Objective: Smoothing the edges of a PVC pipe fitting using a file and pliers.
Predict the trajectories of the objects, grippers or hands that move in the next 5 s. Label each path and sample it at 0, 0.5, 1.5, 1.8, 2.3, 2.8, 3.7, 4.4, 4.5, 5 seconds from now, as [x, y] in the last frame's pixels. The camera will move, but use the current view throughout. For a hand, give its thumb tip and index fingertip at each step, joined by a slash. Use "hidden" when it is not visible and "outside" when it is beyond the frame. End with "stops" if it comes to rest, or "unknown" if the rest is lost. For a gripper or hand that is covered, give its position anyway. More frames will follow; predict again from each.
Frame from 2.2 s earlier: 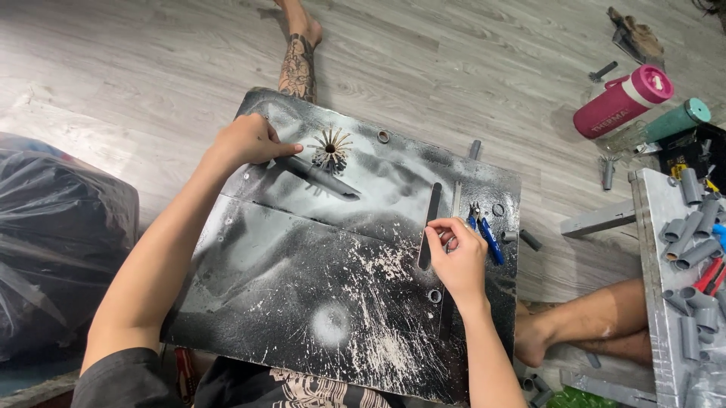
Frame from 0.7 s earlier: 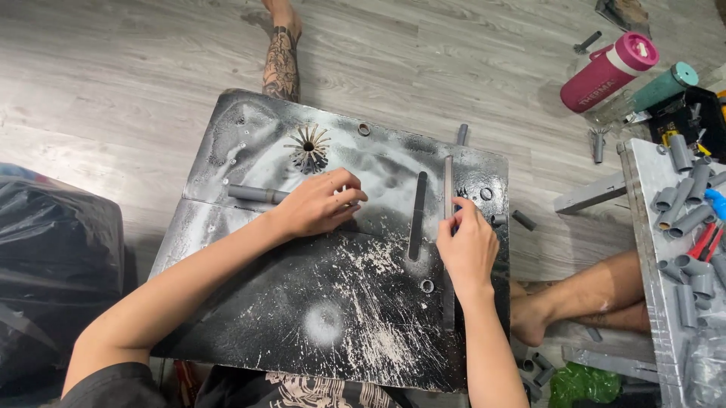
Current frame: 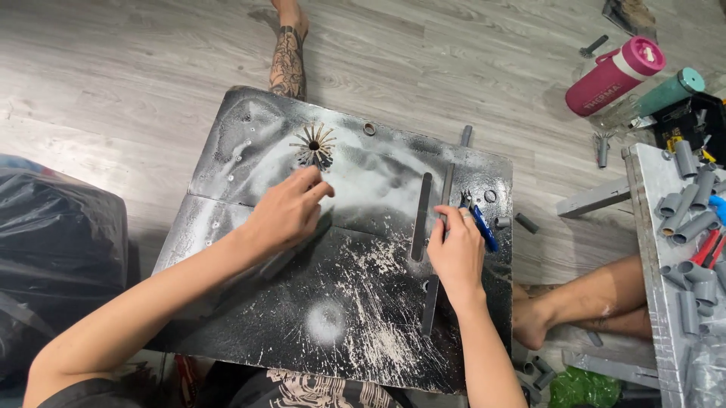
long gray PVC pipe: [309, 232] [381, 306] [383, 229] [386, 224] [378, 245] [386, 240] stops
short angle-cut gray PVC piece: [278, 264] [347, 343] hidden hidden hidden [364, 241] [351, 246] [350, 244] [350, 246] [352, 240]
metal saw blade with black handle: [439, 244] [447, 225] [455, 234] stops
left hand: [316, 196]/[325, 192] [365, 314]/[393, 303] [365, 234]/[373, 220] [376, 226]/[366, 214] [376, 252]/[355, 238] [370, 245]/[367, 230] [371, 248]/[368, 237] [368, 247]/[364, 242] [369, 247]/[366, 243] [370, 239]/[369, 233]
right hand: [442, 222]/[436, 212] [434, 222]/[444, 204] [394, 233]/[396, 221] [391, 232]/[398, 215] [378, 254]/[378, 232] [379, 249]/[381, 231] [385, 245]/[384, 231] [382, 248]/[380, 232] [380, 250]/[379, 233] [382, 243]/[382, 229]

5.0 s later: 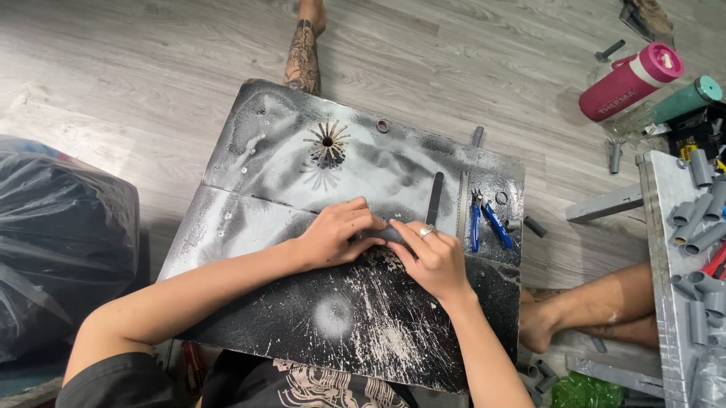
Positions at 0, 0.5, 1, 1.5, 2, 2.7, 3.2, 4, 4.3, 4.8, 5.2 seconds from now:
long gray PVC pipe: [394, 233] [659, 283] [682, 383] [671, 382] [657, 375] [634, 374] [617, 382] [597, 393] stops
short angle-cut gray PVC piece: [363, 235] [370, 236] [391, 230] [399, 227] [389, 226] [392, 229] [388, 233] hidden hidden [382, 232] hidden
left hand: [381, 234]/[380, 228] [374, 231]/[382, 212] [391, 228]/[408, 202] [405, 229]/[422, 201] [395, 226]/[411, 198] [398, 229]/[412, 203] [393, 233]/[405, 210] [393, 231]/[387, 227] [388, 234]/[392, 224] [388, 232]/[385, 214] [383, 228]/[391, 218]
right hand: [392, 238]/[393, 225] [612, 286]/[633, 276] [651, 390]/[661, 390] [598, 380]/[610, 370] [582, 377]/[593, 366] [584, 389]/[580, 374] [589, 392]/[579, 372] [646, 398]/[680, 383] [588, 383]/[596, 367] [573, 381]/[600, 371] [521, 286]/[525, 268]

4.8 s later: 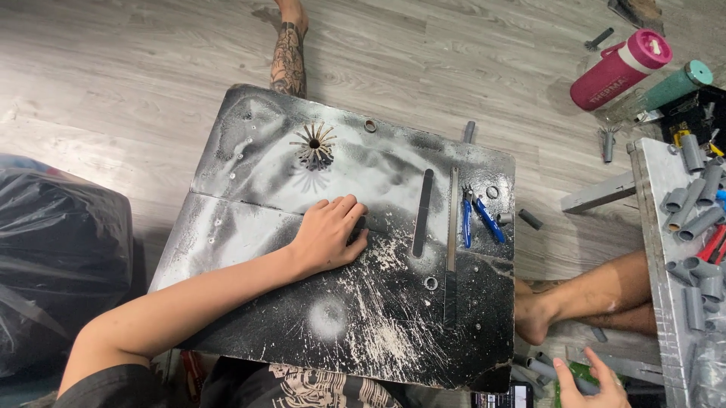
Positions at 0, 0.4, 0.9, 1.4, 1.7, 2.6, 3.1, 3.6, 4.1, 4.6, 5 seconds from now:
short angle-cut gray PVC piece: [357, 230] hidden hidden hidden [370, 200] [390, 204] [384, 203] [377, 198] [378, 195] [378, 189] [378, 188]
black flat file: [423, 213] [423, 213] [420, 203] [424, 209] [413, 209] [415, 214] [415, 215] [412, 218] [406, 217] stops
left hand: [363, 230]/[359, 212] [358, 226]/[364, 216] [367, 209]/[369, 212] [378, 205]/[378, 200] [378, 203]/[374, 189] [380, 207]/[382, 196] [388, 208]/[380, 202] [378, 206]/[377, 189] [380, 205]/[377, 185] [385, 204]/[383, 183] [385, 203]/[382, 182]
right hand: [560, 369]/[586, 357] [492, 276]/[494, 258] [411, 226]/[420, 217] [432, 230]/[430, 203] [422, 223]/[421, 208] [417, 223]/[419, 212] [417, 225]/[419, 213] [408, 223]/[407, 205] [403, 221]/[396, 198] [400, 224]/[391, 193] [393, 228]/[387, 194]

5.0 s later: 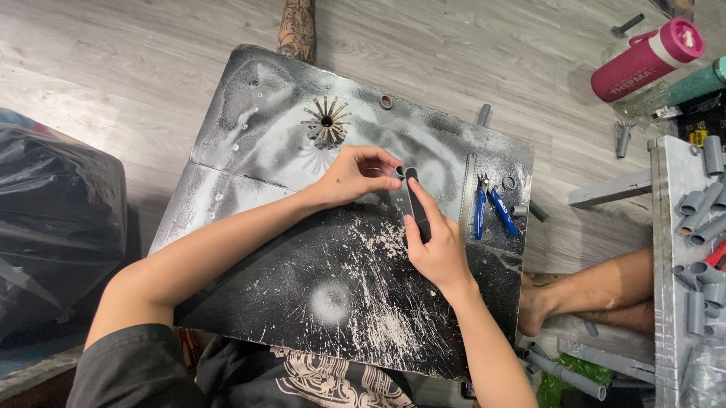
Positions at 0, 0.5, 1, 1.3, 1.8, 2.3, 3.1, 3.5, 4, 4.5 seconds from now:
short angle-cut gray PVC piece: [396, 172] [398, 178] [397, 177] [399, 184] [401, 186] [398, 175] [396, 175] [398, 170] [402, 183] [392, 148]
black flat file: [419, 207] [417, 206] [413, 204] [416, 201] [419, 200] [415, 209] [415, 206] [432, 198] [418, 201] [415, 206]
left hand: [403, 188]/[401, 166] [406, 194]/[402, 175] [406, 193]/[401, 174] [406, 192]/[401, 174] [407, 196]/[403, 178] [405, 190]/[401, 170] [406, 190]/[401, 173] [405, 179]/[407, 163] [404, 190]/[405, 174] [396, 155]/[398, 140]
right hand: [410, 215]/[407, 180] [411, 211]/[409, 176] [409, 209]/[408, 174] [409, 208]/[409, 172] [414, 205]/[415, 171] [410, 216]/[407, 178] [409, 213]/[406, 173] [427, 205]/[428, 165] [414, 209]/[412, 171] [413, 208]/[407, 173]

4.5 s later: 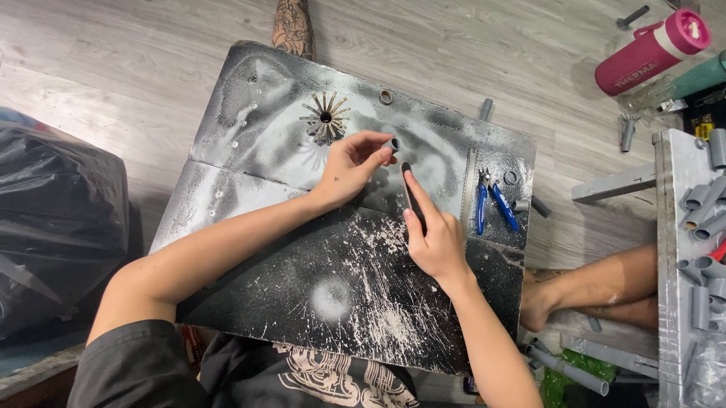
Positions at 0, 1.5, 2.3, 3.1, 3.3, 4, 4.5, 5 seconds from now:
short angle-cut gray PVC piece: [390, 145] [391, 162] [392, 170] [382, 161] [391, 159] [390, 161] [394, 166] [395, 168]
black flat file: [414, 203] [415, 198] [409, 207] [417, 200] [425, 203] [436, 196] stops
left hand: [395, 152]/[396, 137] [396, 159]/[400, 152] [398, 169]/[402, 164] [400, 172]/[401, 169] [395, 168]/[403, 151] [395, 174]/[398, 147] [399, 174]/[398, 149] [399, 177]/[394, 154]
right hand: [412, 206]/[406, 170] [418, 205]/[405, 169] [398, 210]/[404, 201] [418, 204]/[420, 201] [428, 204]/[421, 198] [433, 199]/[430, 189] stops

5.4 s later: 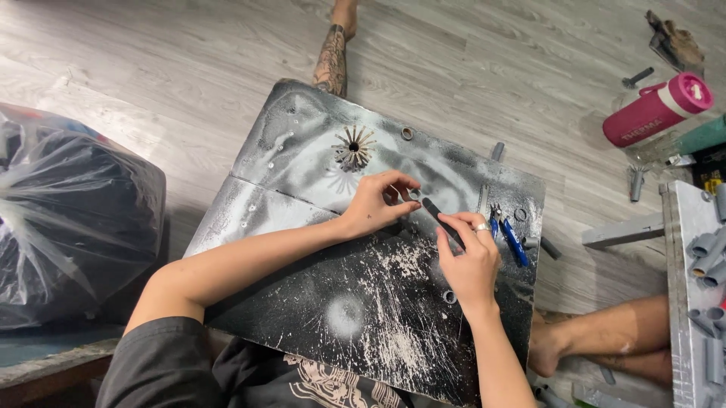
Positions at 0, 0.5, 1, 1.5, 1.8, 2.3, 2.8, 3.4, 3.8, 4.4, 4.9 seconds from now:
short angle-cut gray PVC piece: [414, 195] [410, 194] [416, 211] [420, 215] [420, 221] [418, 221] [419, 221] [421, 215] stops
black flat file: [446, 224] [448, 229] [435, 236] [448, 228] [448, 234] [461, 236] [465, 239] [471, 235] [455, 232] [457, 227] [448, 231]
left hand: [418, 207]/[417, 188] [414, 205]/[419, 190] [414, 219]/[430, 205] [416, 221]/[429, 212] [415, 226]/[431, 214] [414, 228]/[432, 222] [415, 231]/[429, 223] [421, 225]/[431, 210] [422, 232]/[427, 213] [423, 229]/[427, 215] [423, 226]/[431, 214]
right hand: [443, 228]/[441, 220] [442, 227]/[437, 219] [427, 233]/[422, 223] [432, 234]/[424, 223] [423, 236]/[425, 229] [424, 233]/[419, 227] [426, 232]/[420, 227] [450, 225]/[444, 219] [447, 226]/[446, 209] [451, 225]/[449, 207] [446, 229]/[442, 211]

